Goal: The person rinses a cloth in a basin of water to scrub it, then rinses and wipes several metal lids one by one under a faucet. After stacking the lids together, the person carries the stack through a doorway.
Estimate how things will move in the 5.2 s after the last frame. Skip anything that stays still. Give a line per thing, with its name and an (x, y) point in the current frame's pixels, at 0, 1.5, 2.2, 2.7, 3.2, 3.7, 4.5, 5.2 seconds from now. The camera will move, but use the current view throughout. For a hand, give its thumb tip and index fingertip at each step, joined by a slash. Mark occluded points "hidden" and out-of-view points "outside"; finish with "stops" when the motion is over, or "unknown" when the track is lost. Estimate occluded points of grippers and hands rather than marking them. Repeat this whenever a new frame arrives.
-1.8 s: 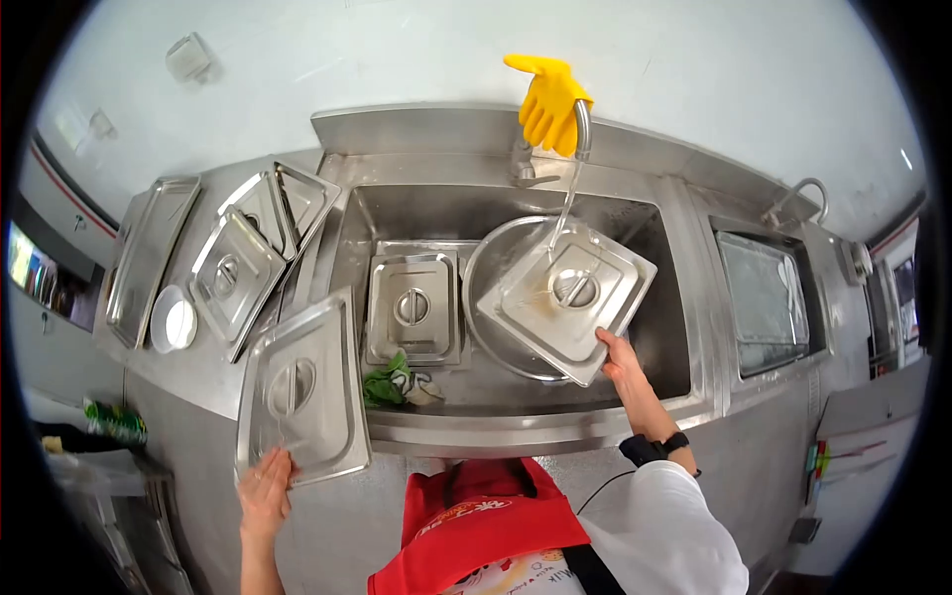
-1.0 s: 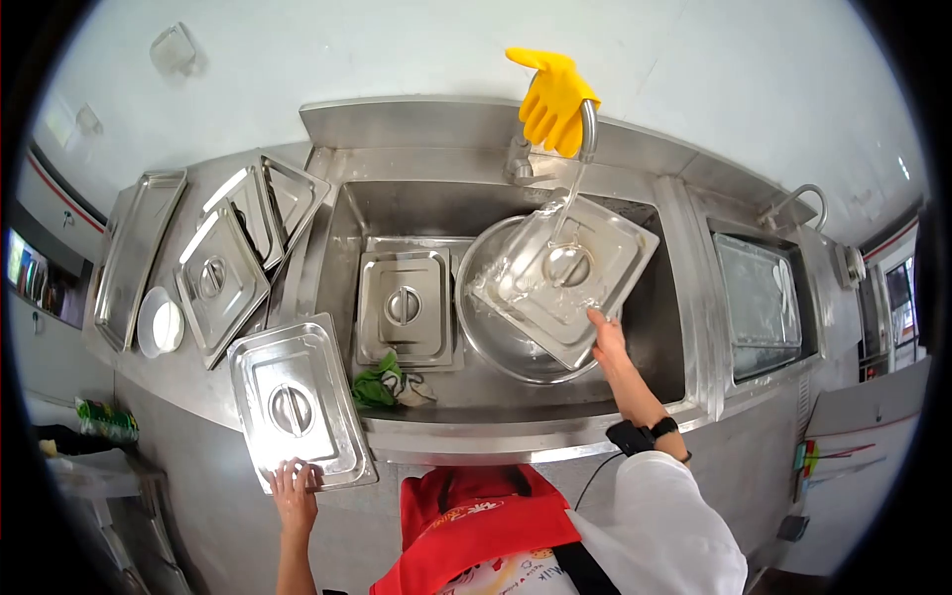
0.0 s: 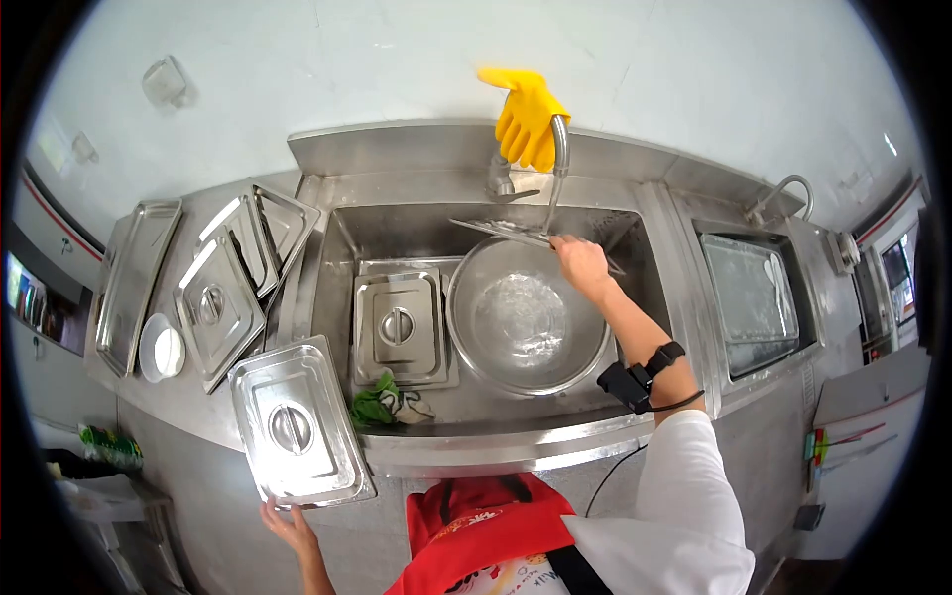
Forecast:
steel pan lid with handle: (528, 238) (468, 264) (299, 416) (292, 432) (289, 442) (293, 431) stops
steel pan lid with handle: (396, 326) (396, 326) (396, 326) (396, 326) (397, 329) (450, 315) (526, 285) (489, 282)
left hand: (291, 510)/(272, 500) (280, 493)/(277, 484) (277, 489)/(284, 477) (278, 488)/(278, 480) (267, 483)/(270, 479) stops
right hand: (564, 253)/(557, 244) (529, 292)/(528, 279) (330, 458)/(345, 447) (424, 360)/(428, 359) (425, 360)/(446, 358) (504, 348)/(511, 325) (568, 321)/(575, 301) (542, 288)/(540, 267)

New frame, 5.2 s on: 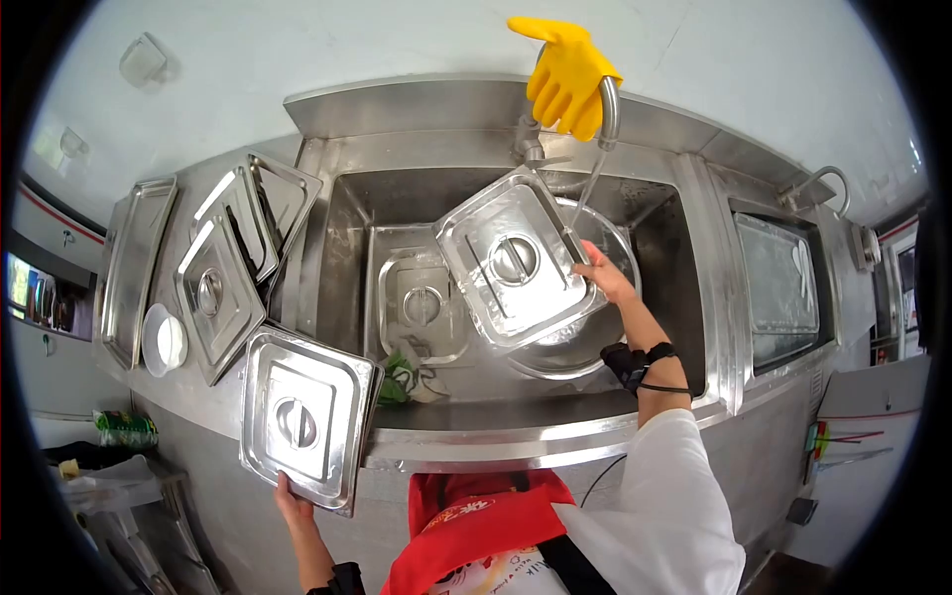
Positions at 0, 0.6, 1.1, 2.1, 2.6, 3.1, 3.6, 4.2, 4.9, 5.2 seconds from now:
steel pan lid with handle: (513, 259) (552, 264) (532, 248) (503, 239) (490, 236) (336, 373) (300, 410) (297, 425) (294, 418) (294, 416)
steel pan lid with handle: (421, 305) (421, 305) (421, 305) (421, 305) (421, 305) (421, 305) (421, 305) (422, 306) (462, 305) (555, 280)
right hand: (574, 270)/(571, 245) (614, 273)/(608, 241) (559, 302)/(532, 286) (541, 284)/(517, 264) (554, 270)/(547, 246) (388, 430)/(399, 413) (347, 468)/(370, 471) (455, 347)/(481, 341) (545, 351)/(540, 345) (620, 346)/(621, 334)

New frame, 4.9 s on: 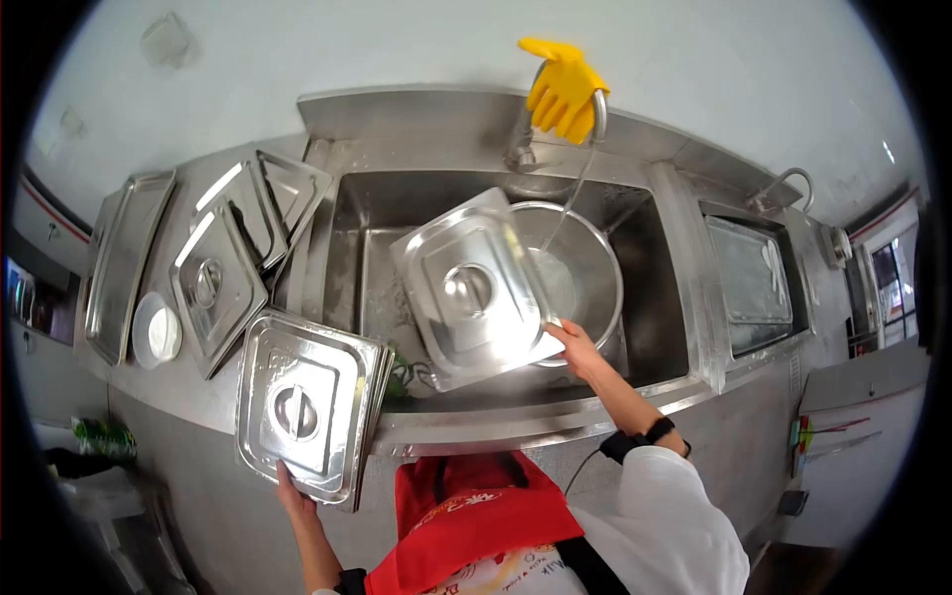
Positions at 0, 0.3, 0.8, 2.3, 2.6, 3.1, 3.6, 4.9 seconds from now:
steel pan lid with handle: (469, 289) (549, 268) (544, 252) (568, 231) (559, 248) (544, 291) (544, 299) (583, 257)
right hand: (548, 327)/(541, 324) (611, 324)/(610, 317) (596, 307)/(590, 302) (545, 208)/(545, 210) (523, 232)/(513, 221) (563, 319)/(546, 304) (540, 349)/(528, 334) (597, 305)/(602, 292)

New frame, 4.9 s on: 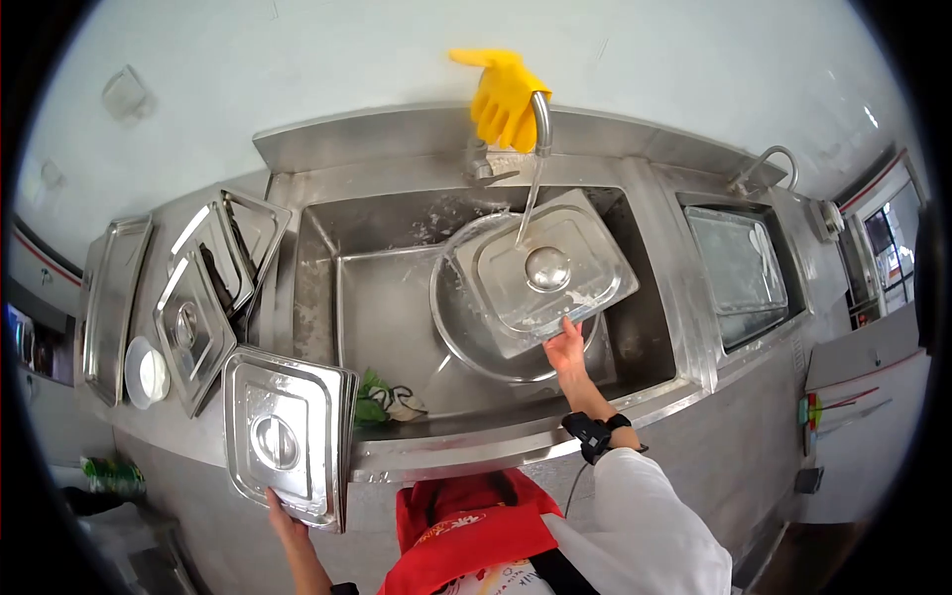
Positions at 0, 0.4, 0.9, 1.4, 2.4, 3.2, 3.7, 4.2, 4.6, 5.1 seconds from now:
steel pan lid with handle: (547, 269) (512, 257) (528, 296) (509, 323) (269, 452) (277, 452) (272, 453) (276, 450) (251, 435) (245, 428)
steel pan lid with handle: (186, 323) (186, 323) (186, 323) (186, 323) (186, 323) (186, 323) (195, 321) (354, 286) (508, 328) (502, 325)
left hand: (266, 490)/(278, 480) (267, 489)/(279, 479) (264, 488)/(277, 480) (259, 486)/(262, 478) (255, 494)/(243, 491) (238, 485)/(239, 478) (233, 481)/(237, 473) (242, 487)/(247, 478) (243, 485)/(252, 473) (244, 480)/(254, 468)
right hand: (565, 317)/(571, 303) (534, 304)/(536, 298) (565, 331)/(570, 315) (565, 342)/(562, 323) (329, 490)/(302, 497) (247, 328)/(253, 322) (222, 317)/(231, 313) (441, 336)/(441, 330) (557, 369)/(554, 370) (535, 380)/(538, 376)

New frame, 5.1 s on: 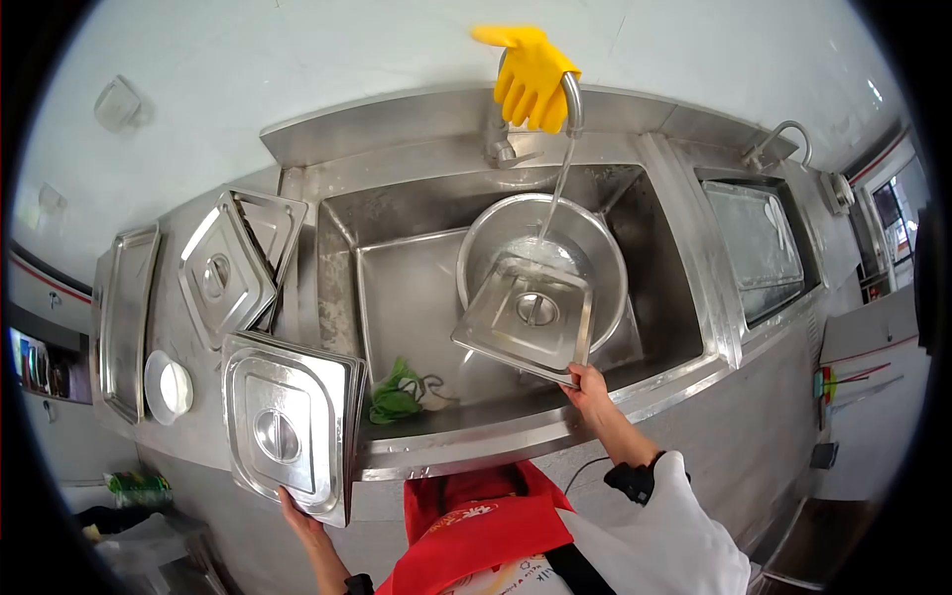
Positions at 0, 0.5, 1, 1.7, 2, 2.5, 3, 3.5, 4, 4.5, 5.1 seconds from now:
steel pan lid with handle: (277, 434) (276, 434) (277, 433) (278, 434) (279, 433) (279, 435) (279, 433) (279, 432) (278, 431) (280, 428) (249, 463)
steel pan lid with handle: (535, 309) (564, 245) (559, 222) (585, 267) (542, 278) (521, 318) (521, 300) (544, 248) (538, 231) (467, 329) (265, 411)
right hand: (571, 363)/(574, 359) (550, 313)/(550, 314) (536, 292)/(538, 291) (645, 303)/(647, 295) (576, 275)/(574, 266) (460, 346)/(463, 323) (563, 334)/(560, 338) (575, 213)/(567, 211) (572, 211)/(566, 208) (552, 346)/(545, 336) (333, 439)/(306, 437)

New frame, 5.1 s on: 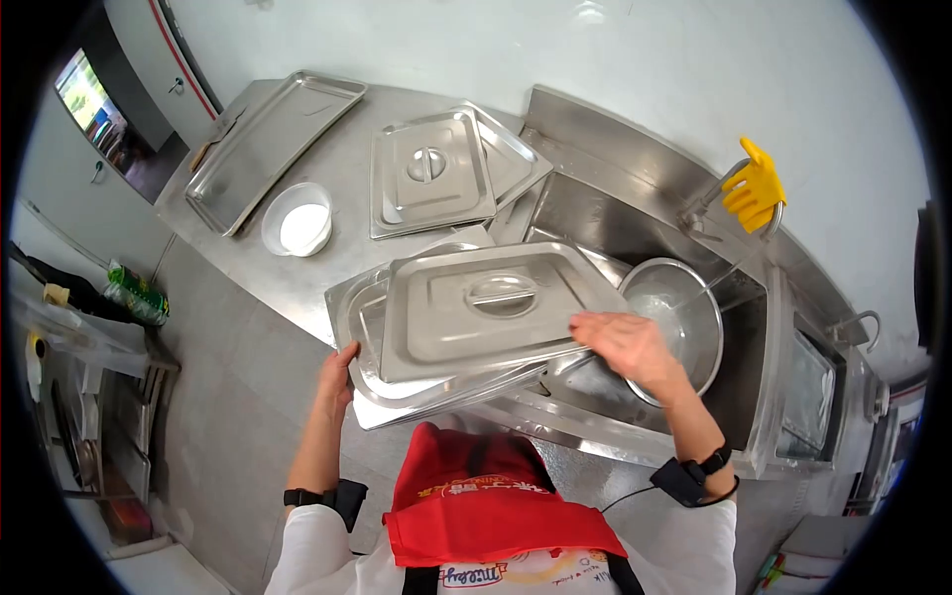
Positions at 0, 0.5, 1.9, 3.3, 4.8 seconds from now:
steel pan lid with handle: (501, 296) (434, 325) (418, 346) (394, 341) (392, 342)
steel pan lid with handle: (425, 165) (425, 165) (420, 162) (688, 315) (653, 325)
left hand: (355, 343)/(361, 340) (353, 342)/(362, 343) (348, 355)/(346, 345) (350, 361)/(354, 353) (346, 362)/(344, 351)
right hand: (598, 344)/(581, 331) (520, 375)/(504, 358) (453, 191)/(458, 199) (683, 351)/(692, 354) (661, 341)/(661, 332)

